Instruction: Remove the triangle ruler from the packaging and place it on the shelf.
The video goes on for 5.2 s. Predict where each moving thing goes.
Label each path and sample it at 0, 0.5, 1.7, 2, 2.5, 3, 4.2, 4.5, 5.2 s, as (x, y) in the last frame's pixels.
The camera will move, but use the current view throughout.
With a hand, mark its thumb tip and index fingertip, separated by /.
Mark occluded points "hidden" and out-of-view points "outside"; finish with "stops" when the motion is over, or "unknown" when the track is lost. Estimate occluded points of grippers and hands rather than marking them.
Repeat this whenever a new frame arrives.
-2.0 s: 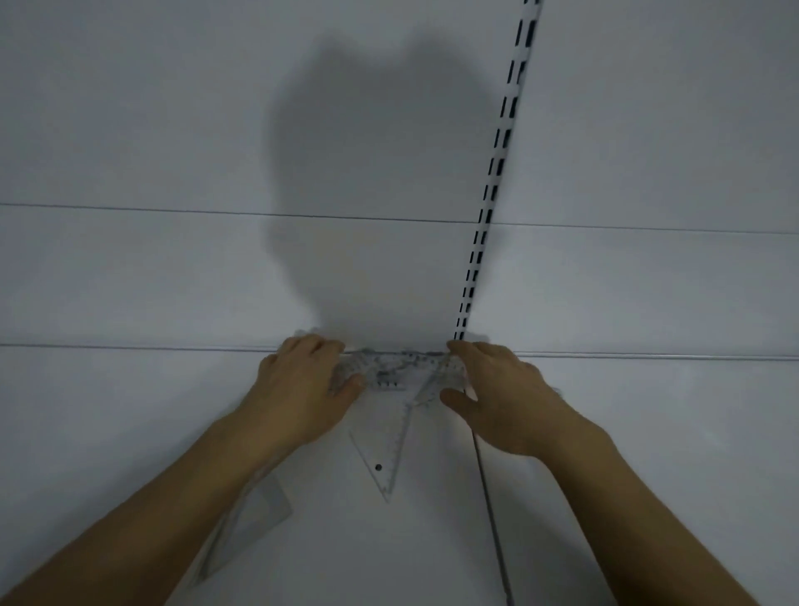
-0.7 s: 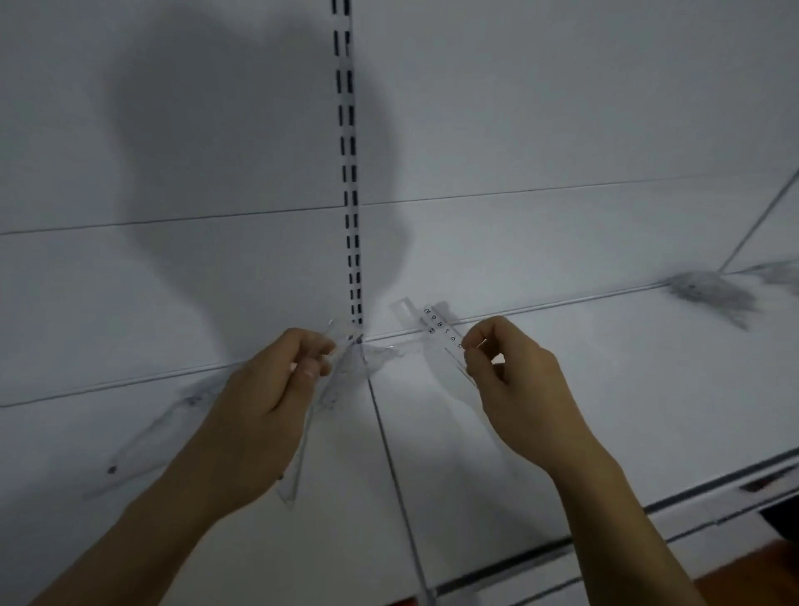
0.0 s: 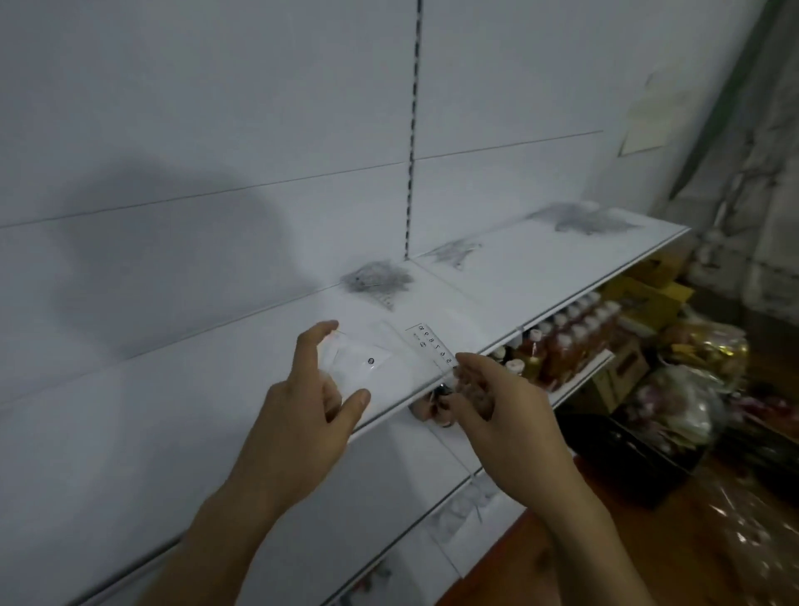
clear triangle ruler with black dot: (353, 362) (480, 268) hidden hidden hidden hidden hidden hidden hidden
clear straight ruler with black numbers: (439, 357) (563, 304) (586, 210) (573, 211) (579, 204) hidden hidden hidden hidden
left hand: (366, 391)/(344, 326) (474, 285)/(483, 244) (544, 243)/(532, 231) (561, 232)/(534, 227) (567, 232)/(537, 231) (501, 276)/(461, 278) outside outside outside
right hand: (451, 389)/(453, 348) (563, 338)/(570, 304) (589, 227)/(584, 215) (578, 216)/(573, 207) (577, 230)/(568, 220) (517, 275)/(494, 254) outside outside outside

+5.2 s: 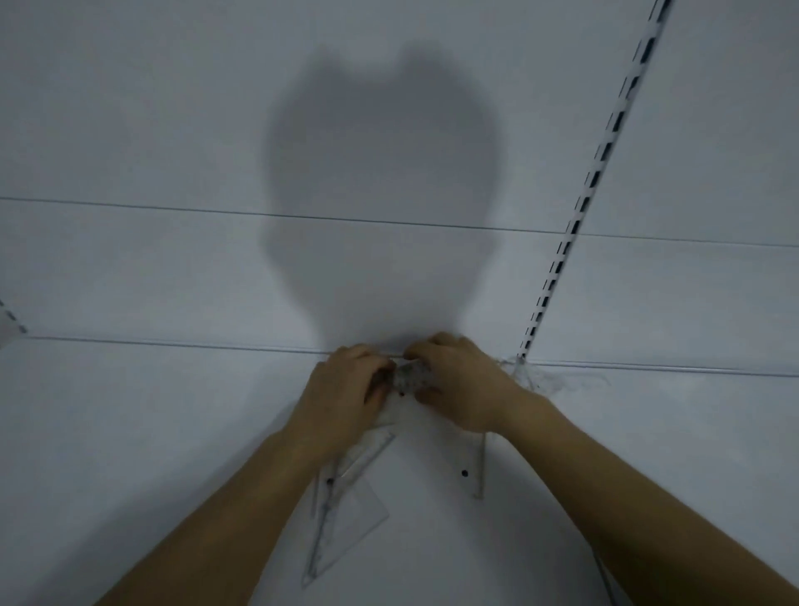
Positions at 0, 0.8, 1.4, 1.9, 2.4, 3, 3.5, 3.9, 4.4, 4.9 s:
clear triangle ruler with black dot: (395, 380) (408, 338) (474, 329) outside outside outside hidden hidden hidden hidden
clear triangle ruler with bold numbers: (416, 374) (422, 359) (517, 375) outside outside outside outside outside outside hidden
left hand: (387, 388)/(392, 372) (378, 345)/(390, 362) (417, 356)/(448, 360) outside outside outside outside outside outside (692, 528)/(614, 441)
right hand: (417, 395)/(407, 358) (431, 344)/(437, 333) (559, 341)/(556, 363) outside outside outside outside outside outside outside

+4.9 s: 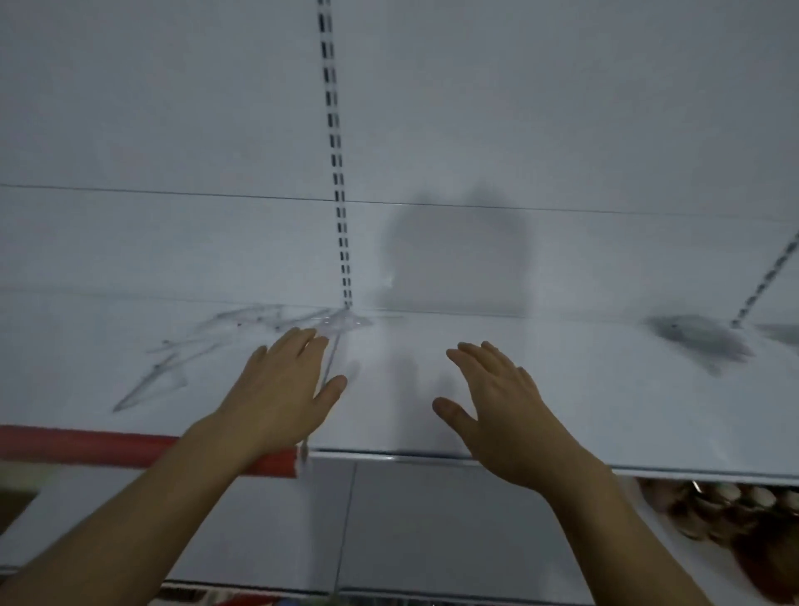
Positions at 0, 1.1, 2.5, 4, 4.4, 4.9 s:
clear triangle ruler with black dot: hidden hidden (244, 271) outside outside hidden
clear straight ruler: hidden (314, 311) (279, 265) outside outside outside
left hand: (342, 372)/(324, 330) (248, 313)/(245, 309) (232, 279)/(229, 287) (798, 315)/outside outside outside
right hand: (439, 393)/(451, 341) (309, 319)/(333, 307) (319, 276)/(319, 272) outside outside outside

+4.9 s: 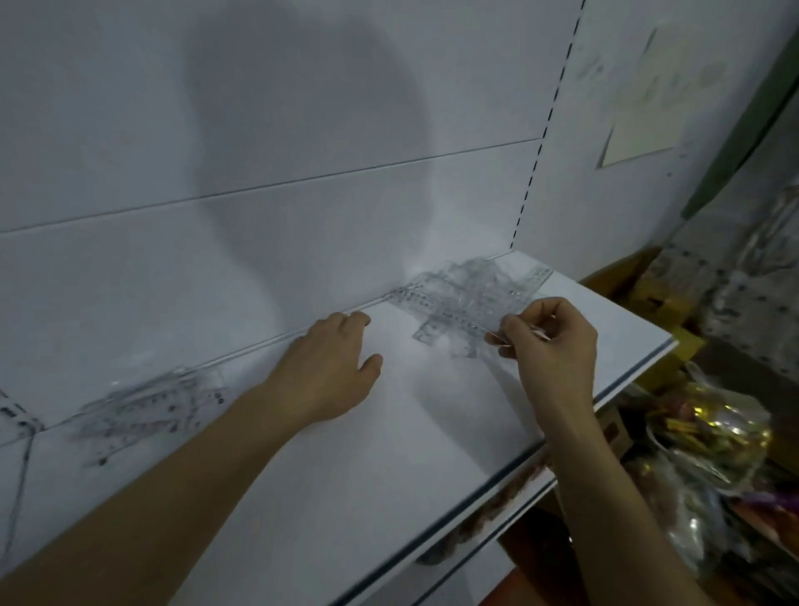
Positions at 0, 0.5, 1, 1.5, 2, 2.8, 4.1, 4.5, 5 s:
clear straight ruler: (464, 319) (487, 301) (453, 323) hidden hidden hidden hidden hidden hidden
left hand: (378, 351)/(365, 314) (413, 343)/(389, 312) (230, 440)/(168, 371) unknown
right hand: (510, 319)/(519, 324) (496, 308)/(493, 297) (323, 416)/(311, 357) unknown

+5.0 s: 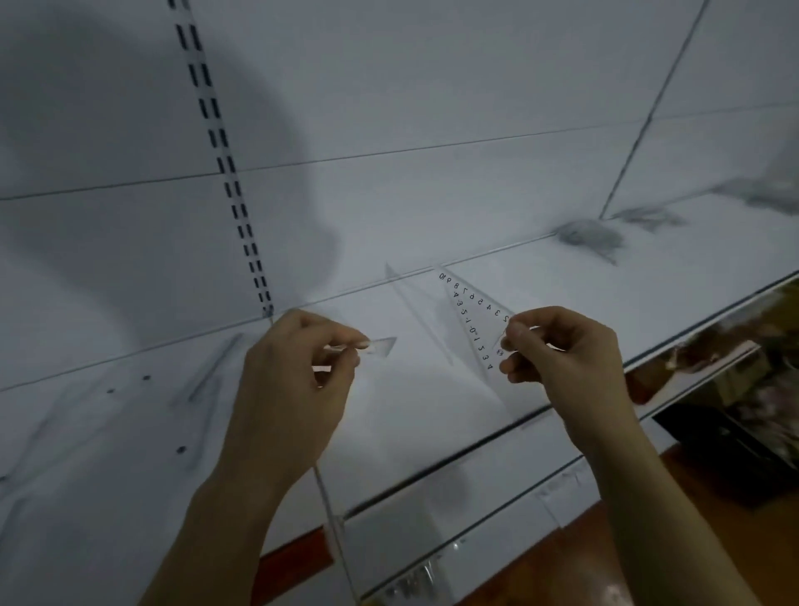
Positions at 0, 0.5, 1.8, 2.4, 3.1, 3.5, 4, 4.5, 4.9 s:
clear triangle ruler with black dot: (368, 350) (656, 320) (601, 221) (597, 239) (597, 239) hidden hidden hidden hidden
clear triangle ruler with bold numbers: (481, 320) (737, 302) (660, 211) (660, 211) hidden hidden hidden hidden hidden
clear triangle ruler with fine markings: hidden hidden hidden hidden hidden hidden hidden (282, 350) (296, 329)
left hand: (350, 347)/(369, 342) (639, 309)/(660, 307) (582, 217)/(593, 210) (586, 235)/(564, 217) (476, 384)/(399, 348) (285, 467)/(196, 423) (77, 485)/(17, 424) (234, 380)/(192, 361) (235, 381)/(213, 362)
right hand: (514, 331)/(509, 333) (767, 317)/(761, 322) (674, 189)/(669, 182) (665, 236)/(650, 221) (609, 330)/(572, 291) (443, 382)/(411, 326) (245, 403)/(235, 346) (276, 376)/(280, 327) (319, 321)/(307, 320)

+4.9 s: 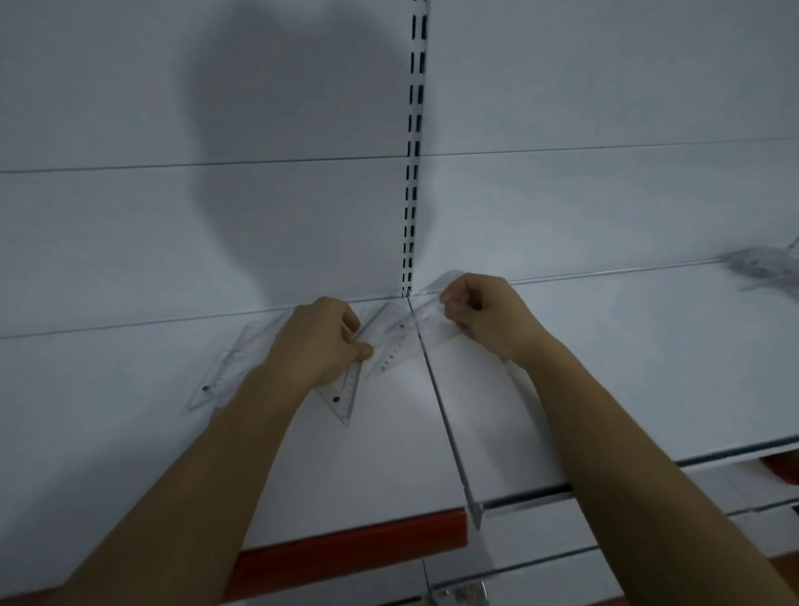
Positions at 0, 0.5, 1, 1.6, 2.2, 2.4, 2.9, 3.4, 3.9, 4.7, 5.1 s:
clear triangle ruler with fine markings: (368, 324) (392, 292) (630, 250) outside outside outside hidden hidden hidden hidden hidden
clear triangle ruler with fine markings: (431, 312) (478, 304) (734, 279) outside outside outside hidden hidden hidden hidden hidden
clear triangle ruler with black dot: (340, 390) (340, 390) (340, 390) (340, 390) (340, 390) (340, 390) (340, 390) (340, 390) (340, 390) (348, 387) (435, 269)
clear triangle ruler with small numbers: (397, 349) (397, 349) (397, 349) (397, 349) (397, 349) (397, 349) (397, 349) (397, 349) (397, 349) (439, 318) (497, 311)
left hand: (374, 349)/(354, 328) (379, 309)/(377, 310) (617, 266)/(619, 277) outside outside outside (752, 256)/(678, 233) (446, 352)/(365, 330) (372, 391)/(346, 341) (371, 340)/(353, 323) (423, 294)/(435, 301)
right hand: (453, 309)/(444, 305) (530, 316)/(504, 299) (773, 292)/(766, 302) outside outside outside outside/(780, 239) (527, 340)/(489, 305) (434, 344)/(407, 317) (456, 337)/(453, 314) (524, 313)/(531, 312)

